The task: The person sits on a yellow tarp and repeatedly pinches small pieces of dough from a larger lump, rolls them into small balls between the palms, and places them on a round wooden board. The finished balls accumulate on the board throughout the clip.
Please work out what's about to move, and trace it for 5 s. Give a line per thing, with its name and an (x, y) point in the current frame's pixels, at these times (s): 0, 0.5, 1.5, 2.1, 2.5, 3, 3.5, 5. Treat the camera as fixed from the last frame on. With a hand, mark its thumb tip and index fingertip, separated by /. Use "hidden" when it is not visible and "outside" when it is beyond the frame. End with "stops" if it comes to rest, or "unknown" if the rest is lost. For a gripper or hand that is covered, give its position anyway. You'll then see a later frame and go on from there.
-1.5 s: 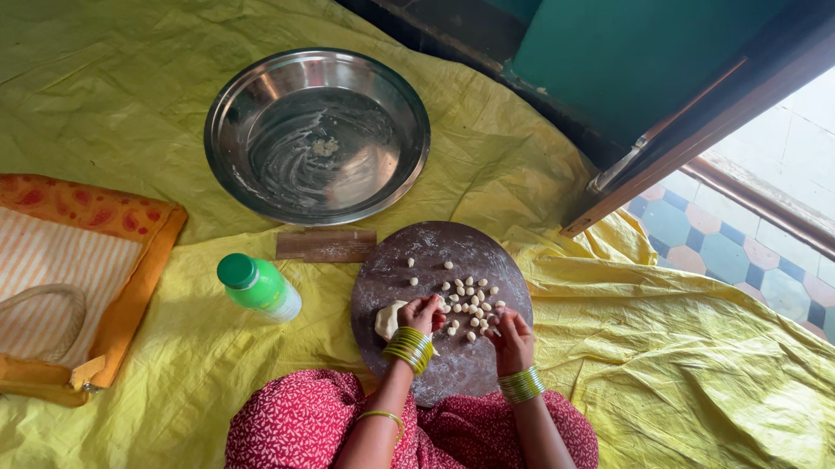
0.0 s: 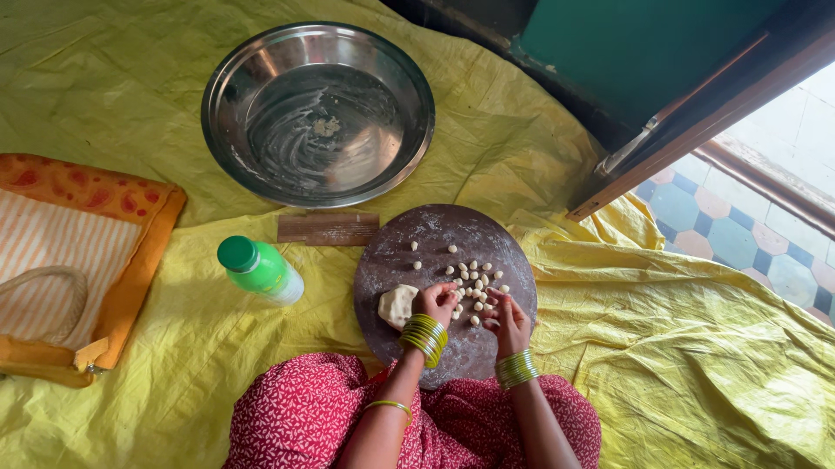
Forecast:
left hand: (454, 294)/(456, 285) (459, 296)/(459, 292) (473, 307)/(463, 299) (480, 309)/(476, 304) (484, 314)/(481, 306) (459, 292)/(463, 296) (473, 297)/(473, 300) (468, 302)/(466, 298)
right hand: (503, 297)/(491, 294) (477, 313)/(480, 318) (475, 313)/(481, 298) (488, 312)/(485, 302) (492, 311)/(495, 299) (474, 321)/(483, 284) (489, 306)/(510, 282) (481, 310)/(486, 286)

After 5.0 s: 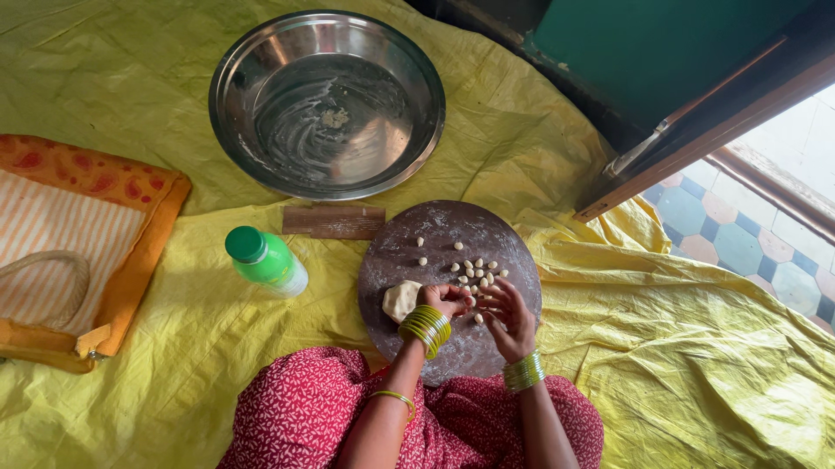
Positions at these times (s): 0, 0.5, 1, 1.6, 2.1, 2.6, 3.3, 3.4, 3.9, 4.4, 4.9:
small dough ball: (470, 298) (474, 309) (478, 323) hidden hidden hidden hidden hidden hidden hidden hidden
left hand: (470, 300)/(468, 296) (474, 311)/(470, 308) (474, 321)/(470, 318) (478, 290)/(475, 281) (450, 279)/(436, 266) (471, 294)/(453, 273) (468, 311)/(458, 289) (452, 294)/(443, 283) (431, 304)/(417, 282) (430, 303)/(419, 291) (488, 316)/(493, 298)
right hand: (484, 308)/(490, 285) (474, 320)/(476, 308) (476, 329)/(476, 321) (548, 320)/(515, 302) (478, 315)/(491, 315) (469, 313)/(480, 286) (508, 295)/(503, 290) (488, 305)/(485, 298) (441, 324)/(446, 325) (516, 301)/(497, 295) (530, 299)/(490, 306)

